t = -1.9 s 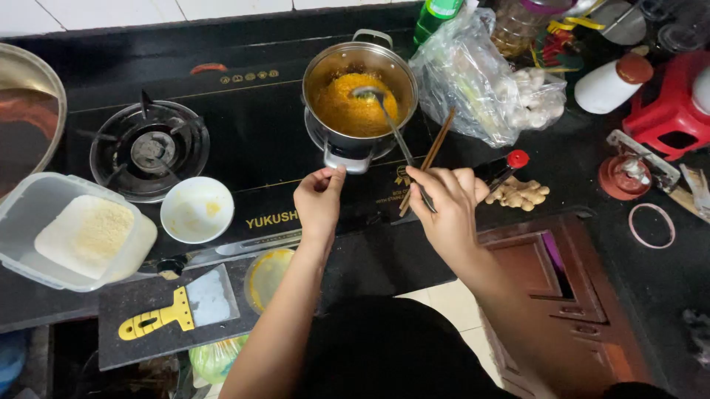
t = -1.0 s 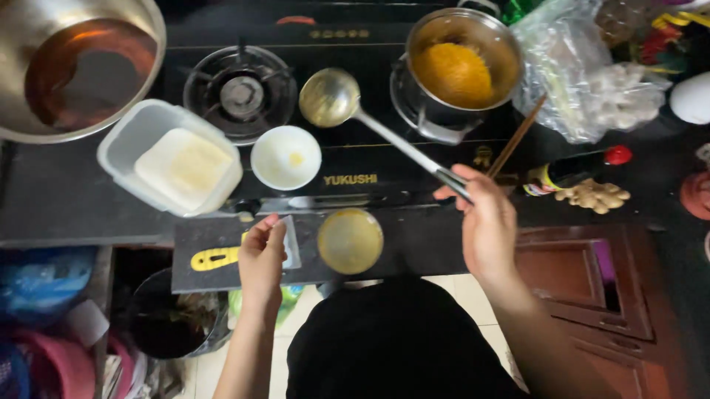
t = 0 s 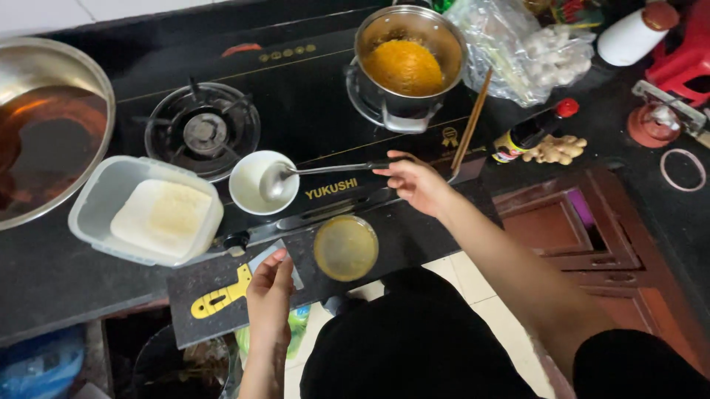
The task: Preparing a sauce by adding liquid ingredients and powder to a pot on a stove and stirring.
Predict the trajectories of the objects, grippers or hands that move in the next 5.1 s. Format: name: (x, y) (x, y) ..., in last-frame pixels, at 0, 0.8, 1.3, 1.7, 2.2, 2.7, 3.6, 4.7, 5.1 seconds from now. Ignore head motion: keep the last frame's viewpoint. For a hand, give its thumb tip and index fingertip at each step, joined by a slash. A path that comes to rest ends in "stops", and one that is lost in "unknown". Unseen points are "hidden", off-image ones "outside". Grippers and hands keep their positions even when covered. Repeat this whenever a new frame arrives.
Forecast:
metal ladle with black handle: (327, 170) (359, 159) stops
soy sauce bottle with red cap: (530, 133) (530, 133) (525, 138) (537, 92) outside outside outside outside outside
left hand: (288, 262)/(287, 253) (383, 219)/(378, 213) (465, 192)/(456, 186) (442, 191)/(433, 189) (414, 196)/(406, 191) (382, 214)/(376, 205) (382, 215)/(375, 207) (500, 1)/outside outside
right hand: (394, 166)/(389, 153) (486, 173)/(479, 162) (547, 119)/(513, 126) (591, 77)/(559, 76) outside outside outside outside outside

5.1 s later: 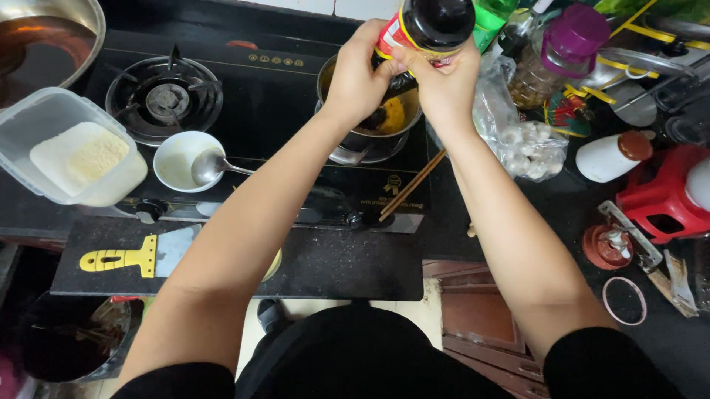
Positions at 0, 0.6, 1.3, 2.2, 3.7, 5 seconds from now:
soy sauce bottle with red cap: (419, 40) (411, 40) (406, 45) (419, 43) (400, 37) (406, 47)
left hand: (409, 62)/(398, 28) (401, 58)/(388, 38) (398, 61)/(388, 47) (412, 74)/(400, 36) (400, 53)/(388, 8) (404, 62)/(390, 37)
right hand: (397, 48)/(419, 26) (389, 46)/(412, 27) (387, 54)/(406, 38) (382, 55)/(405, 27) (387, 49)/(424, 2) (394, 61)/(425, 8)

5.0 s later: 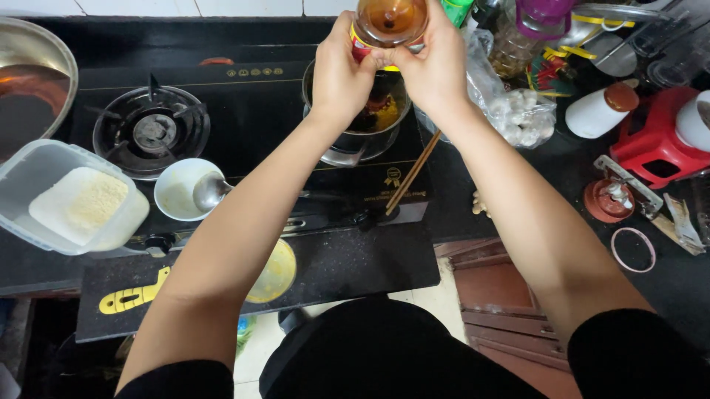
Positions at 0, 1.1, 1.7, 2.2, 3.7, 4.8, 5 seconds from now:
soy sauce bottle with red cap: (384, 35) (355, 43) (373, 41) (393, 45) (362, 30) (385, 24) (385, 26)
left hand: (384, 51)/(366, 28) (353, 47)/(336, 37) (379, 53)/(357, 34) (389, 81)/(370, 27) (360, 45)/outside (374, 34)/outside (375, 34)/outside
right hand: (374, 52)/outside (354, 43)/(364, 6) (343, 65)/outside (375, 76)/(405, 4) (345, 38)/outside (370, 29)/outside (370, 31)/outside

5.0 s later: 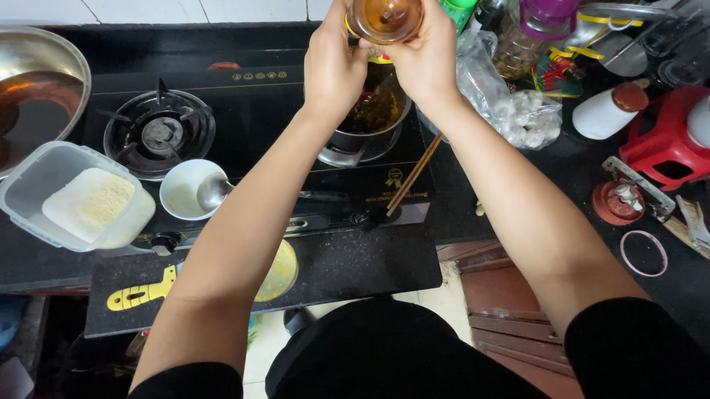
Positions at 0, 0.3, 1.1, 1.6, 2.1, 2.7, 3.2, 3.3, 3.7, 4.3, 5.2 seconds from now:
soy sauce bottle with red cap: (380, 30) (377, 31) (373, 36) (372, 29) (383, 33) (381, 31) (388, 36) (391, 37) (415, 43) (454, 66) (440, 71)
left hand: (371, 38)/(358, 1) (371, 37)/(358, 1) (368, 37)/(356, 18) (361, 38)/(348, 4) (383, 77)/(365, 8) (376, 53)/(360, 1) (373, 52)/(364, 8) (377, 55)/(365, 11) (386, 78)/(361, 8) (222, 282)/(200, 274) (191, 279)/(189, 268)
right hand: (366, 34)/outside (358, 40)/(383, 0) (368, 32)/(380, 4) (354, 40)/outside (363, 55)/outside (363, 49)/(387, 8) (370, 49)/(391, 13) (372, 52)/(392, 15) (392, 56)/(421, 23) (467, 59)/(452, 54) (456, 58)/(453, 53)

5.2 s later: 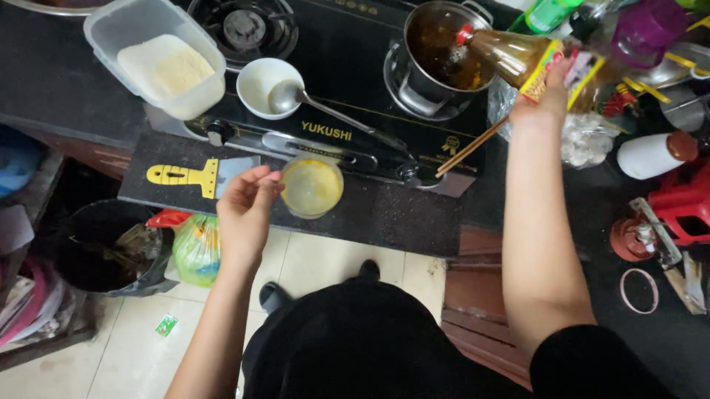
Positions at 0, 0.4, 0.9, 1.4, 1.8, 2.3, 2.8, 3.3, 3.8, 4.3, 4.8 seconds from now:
soy sauce bottle with red cap: (546, 69) (445, 161) (368, 159) (362, 158) (362, 155) (363, 157) (366, 158) (397, 187) (431, 173) (575, 59) (533, 20)
left hand: (268, 180)/(267, 170) (269, 194)/(270, 182) (273, 200)/(276, 190) (271, 192)/(275, 182) (265, 193)/(268, 182) (260, 197)/(263, 185) (262, 198)/(265, 186) (258, 202)/(261, 192) (258, 202)/(262, 191) (268, 204)/(270, 194) (303, 195)/(305, 185)
right hand: (570, 60)/(565, 55) (464, 156)/(458, 153) (365, 157)/(383, 146) (359, 153)/(376, 143) (358, 151)/(374, 142) (361, 152)/(378, 140) (365, 151)/(381, 140) (421, 181)/(411, 180) (466, 177)/(451, 170) (586, 47)/(611, 50) (524, 14)/outside

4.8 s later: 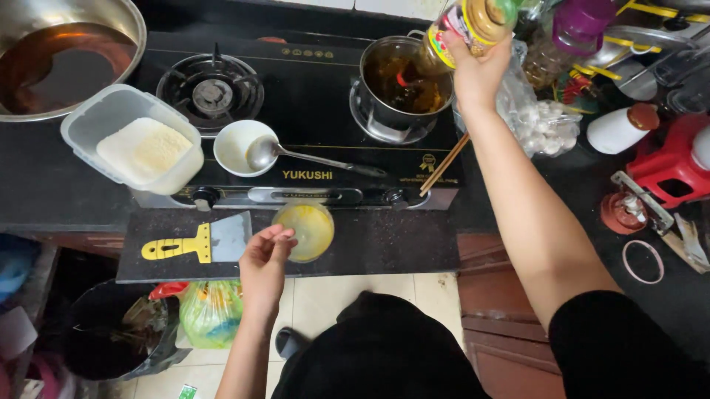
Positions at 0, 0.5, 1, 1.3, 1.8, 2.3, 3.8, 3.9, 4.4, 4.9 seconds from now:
soy sauce bottle with red cap: (457, 37) (459, 30) (460, 35) (470, 40) (471, 50) (460, 98) (318, 188) (318, 188) (322, 191) (327, 190)
left hand: (282, 238)/(282, 228) (303, 228)/(301, 217) (308, 227)/(308, 217) (307, 230)/(306, 220) (308, 233)/(307, 222) (265, 248)/(265, 240) (226, 260)/(229, 249) (227, 261)/(229, 248) (230, 260)/(231, 249) (234, 260)/(235, 249)
right hand: (447, 33)/(481, 9) (448, 31)/(481, 5) (452, 28)/(487, 1) (457, 38)/(489, 12) (468, 37)/(494, 22) (487, 91)/(468, 92) (314, 187)/(327, 170) (315, 187)/(327, 171) (320, 188)/(331, 173) (332, 192)/(340, 175)

